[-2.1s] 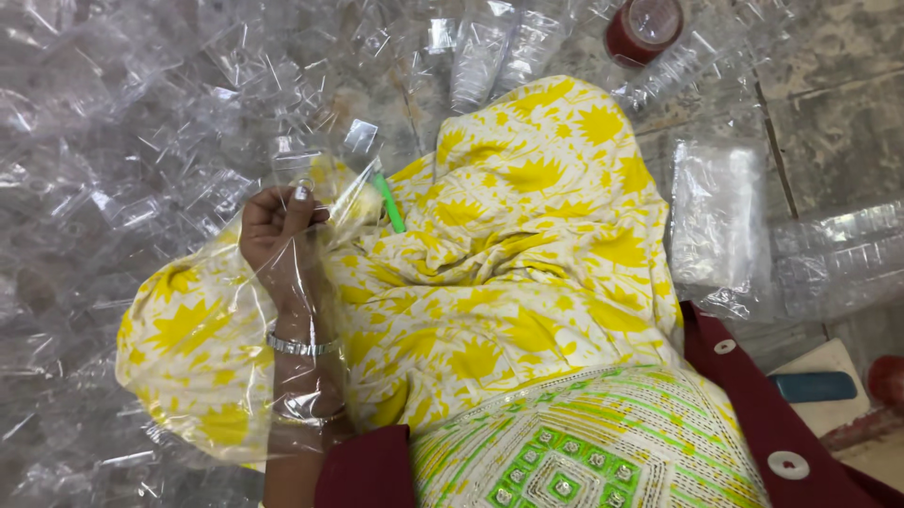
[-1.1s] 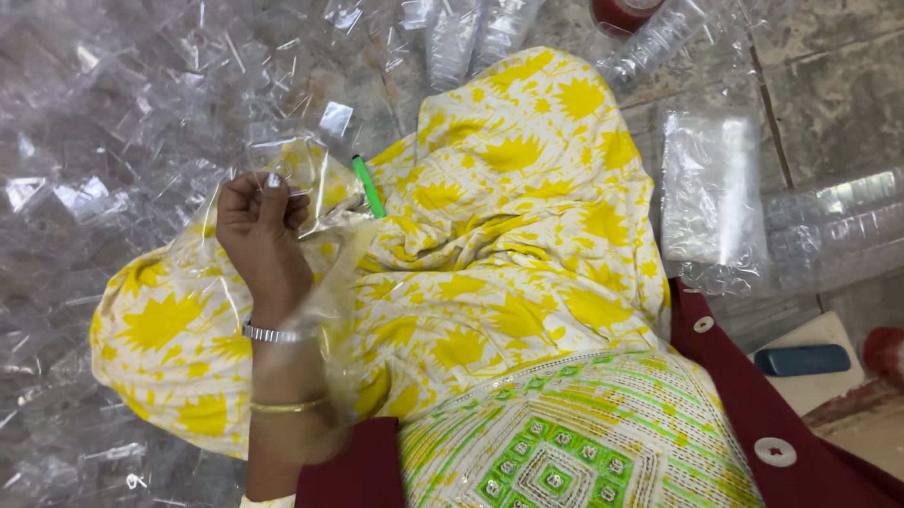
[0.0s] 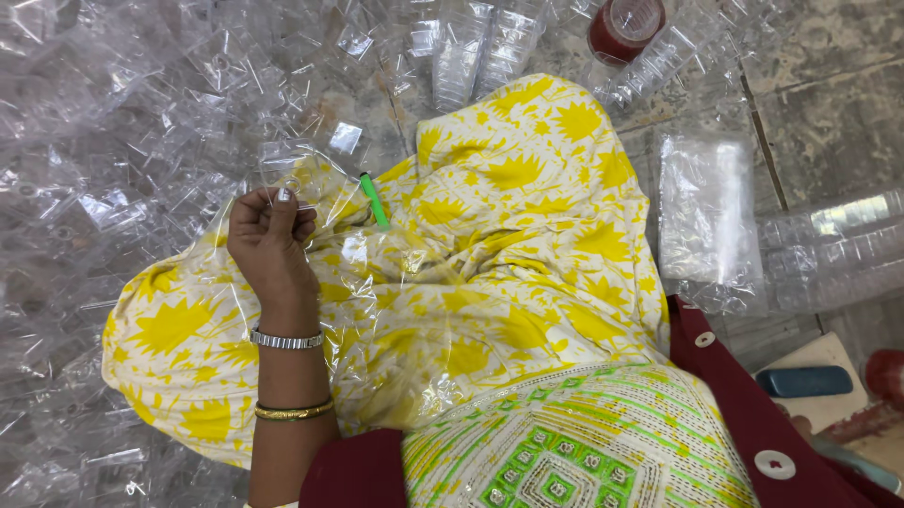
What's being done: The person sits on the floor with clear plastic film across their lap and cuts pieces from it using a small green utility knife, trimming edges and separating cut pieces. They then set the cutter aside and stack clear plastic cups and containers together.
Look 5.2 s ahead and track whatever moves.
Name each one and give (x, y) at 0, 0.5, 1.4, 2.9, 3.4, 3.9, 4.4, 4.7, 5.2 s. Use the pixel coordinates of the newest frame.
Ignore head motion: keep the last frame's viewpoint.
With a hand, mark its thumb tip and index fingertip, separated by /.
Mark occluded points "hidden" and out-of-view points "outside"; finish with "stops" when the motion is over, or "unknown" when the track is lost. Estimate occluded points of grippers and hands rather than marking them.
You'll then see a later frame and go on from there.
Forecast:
green utility knife: (374, 200) (374, 200) (374, 200) hidden (351, 195) (278, 126) (325, 80) (307, 113) (328, 148)
clear plastic film bag: (360, 303) (354, 305) (344, 306) (284, 303) (281, 291) (296, 296) (323, 291) (335, 302) (354, 300)
small clear square cup: hidden hidden hidden (308, 177) (252, 177) (275, 167) (291, 174) (297, 190) (334, 201)
left hand: (284, 193)/(275, 195) (281, 194)/(275, 198) (276, 199)/(269, 202) (319, 185)/(287, 157) (189, 182)/(224, 150) (317, 199)/(247, 132) (343, 202)/(279, 153) (345, 210)/(285, 159) (380, 223)/(329, 164)
right hand: (653, 315)/(650, 310) (656, 317)/(653, 312) (647, 316)/(646, 310) (346, 180)/(323, 123) (368, 196)/(367, 157) (361, 115)/(342, 101) (432, 97)/(433, 49) (408, 137)/(385, 70) (381, 139)/(388, 148)

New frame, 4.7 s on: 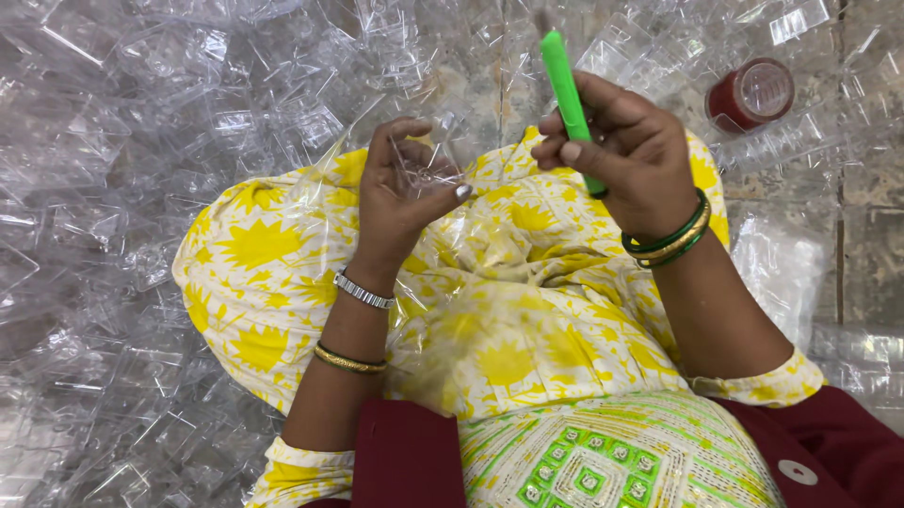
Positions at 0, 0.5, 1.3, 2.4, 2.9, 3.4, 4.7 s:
green utility knife: (571, 110) (524, 139) (527, 138) (535, 174) (645, 142) (748, 113) (531, 142)
clear plastic film bag: (424, 275) (441, 279) (451, 276) (452, 299) (458, 302) (446, 288) (418, 278)
small clear square cup: (428, 158) (455, 180) (459, 169) (484, 206) hidden hidden hidden
left hand: (464, 192)/(428, 125) (490, 216)/(465, 144) (429, 167)/(443, 144) (447, 193)/(455, 200) (436, 179)/(446, 158) (399, 159)/(399, 146) (403, 150)/(435, 167)
right hand: (572, 148)/(570, 77) (525, 137)/(521, 147) (497, 145)/(504, 153) (510, 183)/(506, 163) unknown

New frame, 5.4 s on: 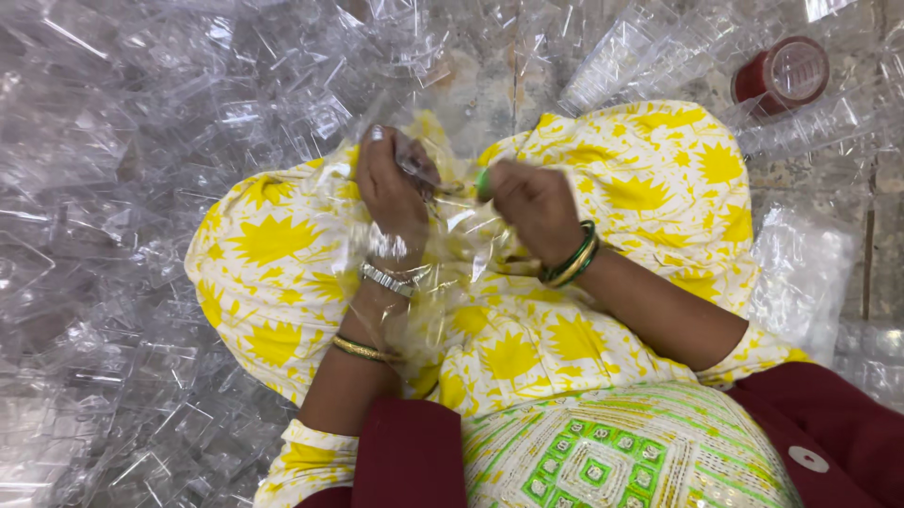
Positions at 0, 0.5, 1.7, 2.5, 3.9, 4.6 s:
green utility knife: (486, 182) (499, 155) (481, 163) (553, 155) (577, 150) (561, 175)
clear plastic film bag: (417, 247) (425, 266) (445, 273) (440, 273) (435, 290) (414, 265)
small clear square cup: (420, 164) (436, 181) (440, 175) (493, 149) (504, 182) (492, 198)
left hand: (378, 132)/(403, 147) (412, 141)/(433, 163) (406, 139)/(428, 161) (451, 156)/(457, 147) (453, 175)/(473, 185) (465, 198)/(465, 196)
right hand: (498, 166)/(489, 191) (505, 155)/(512, 161) (493, 154)/(502, 179) (543, 127)/(528, 145) (541, 158)/(530, 154) (537, 167)/(518, 168)

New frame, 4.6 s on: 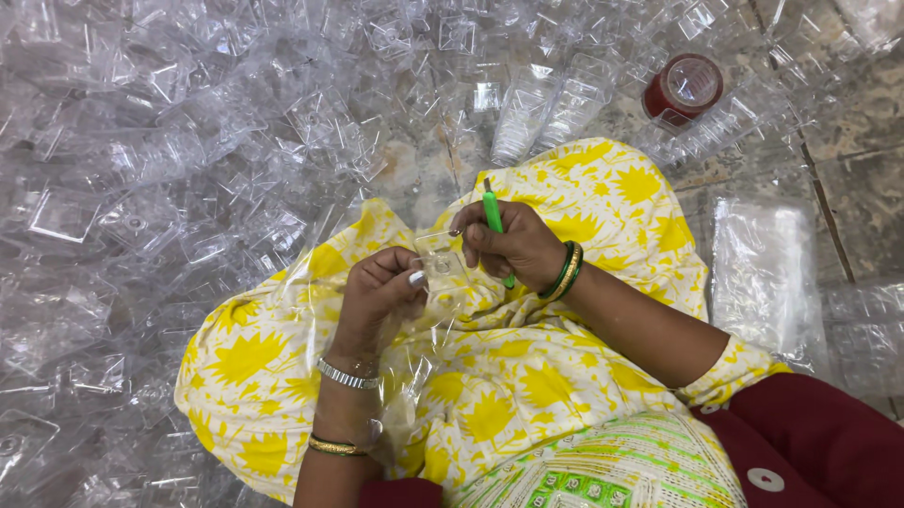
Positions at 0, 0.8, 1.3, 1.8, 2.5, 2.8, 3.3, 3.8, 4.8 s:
green utility knife: (497, 230) (505, 235) (528, 224) (697, 148) (440, 135) (442, 147) (472, 182) (485, 189) (462, 222)
clear plastic film bag: (384, 346) (391, 349) (391, 357) (396, 349) (397, 336) (402, 320) (406, 323) (411, 329) (415, 339)
small clear square cup: hidden hidden hidden hidden (462, 105) (446, 166) (405, 219) (408, 229) (395, 238)
left hand: (417, 272)/(418, 269) (419, 269)/(420, 271) (412, 263)/(408, 270) (368, 239)/(373, 238) (352, 224)/(366, 230) (366, 216)/(374, 217) (382, 230)/(371, 214) (383, 234)/(382, 234) (411, 255)/(383, 255)
right hand: (473, 229)/(459, 233) (477, 238)/(468, 239) (506, 238)/(501, 230) (693, 152)/(694, 144) (457, 144)/(453, 122) (431, 159)/(437, 159) (430, 183)/(427, 194) (441, 211)/(438, 206) (462, 216)/(471, 236)

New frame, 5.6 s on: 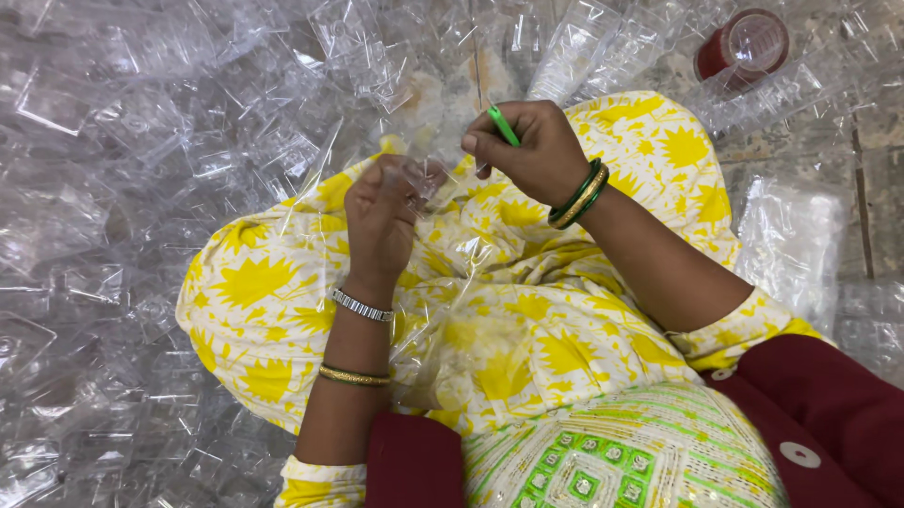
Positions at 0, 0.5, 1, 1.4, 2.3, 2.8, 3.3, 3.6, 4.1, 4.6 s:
green utility knife: (504, 127) (488, 149) (508, 156) (521, 122) (509, 189) (519, 217) (756, 107) (766, 108) (728, 72) (421, 85)
clear plastic film bag: (431, 282) (431, 284) (430, 282) (435, 285) (409, 307) (366, 287) (360, 273) (361, 276) (396, 272) (417, 272)
small clear square cup: (431, 165) (431, 176) (414, 163) (445, 176) (449, 198) (463, 204) hidden hidden hidden hidden
left hand: (404, 176)/(405, 178) (421, 197)/(433, 148) (421, 187)/(410, 135) (417, 177)/(434, 149) (424, 195)/(423, 189) (423, 197)/(431, 166) (403, 183)/(406, 167) (403, 182)/(405, 169) (384, 166)/(345, 144) (387, 160)/(348, 141)
right hand: (468, 140)/(470, 148) (497, 137)/(491, 156) (500, 163)/(487, 177) (482, 136)/(481, 133) (493, 192)/(491, 179) (520, 208)/(509, 198) (768, 122)/(763, 104) (777, 127)/(772, 104) (697, 73)/(694, 62) (419, 89)/(411, 68)

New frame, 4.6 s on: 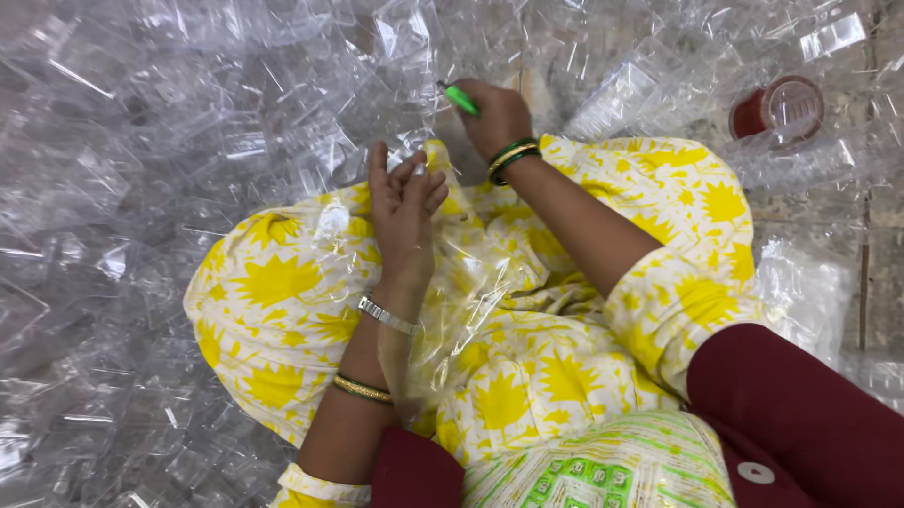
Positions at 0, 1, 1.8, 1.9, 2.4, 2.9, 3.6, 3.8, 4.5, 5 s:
green utility knife: (462, 100) (559, 172) (531, 176) (529, 186) (566, 165) (523, 178) (510, 217) (554, 185) (601, 172) (577, 197)
small clear square cup: (452, 120) (478, 196) (484, 210) (482, 211) (473, 199) (457, 230) (443, 205) (445, 194) (485, 184) (497, 186)
left hand: (419, 173)/(380, 146) (457, 195)/(462, 163) (465, 204)/(471, 181) (463, 204)/(470, 182) (445, 190)/(462, 174) (441, 204)/(467, 216) (417, 188)/(428, 183) (423, 185)/(426, 172) (441, 191)/(451, 172) (461, 202)/(464, 157)
right hand: (458, 104)/(454, 82) (533, 217)/(544, 159) (503, 216)/(535, 184) (498, 219)/(539, 195) (568, 173)/(568, 179) (521, 181)/(549, 182) (524, 214)/(529, 230) (550, 197)/(537, 208) (539, 185)/(545, 183) (526, 206)/(539, 182)

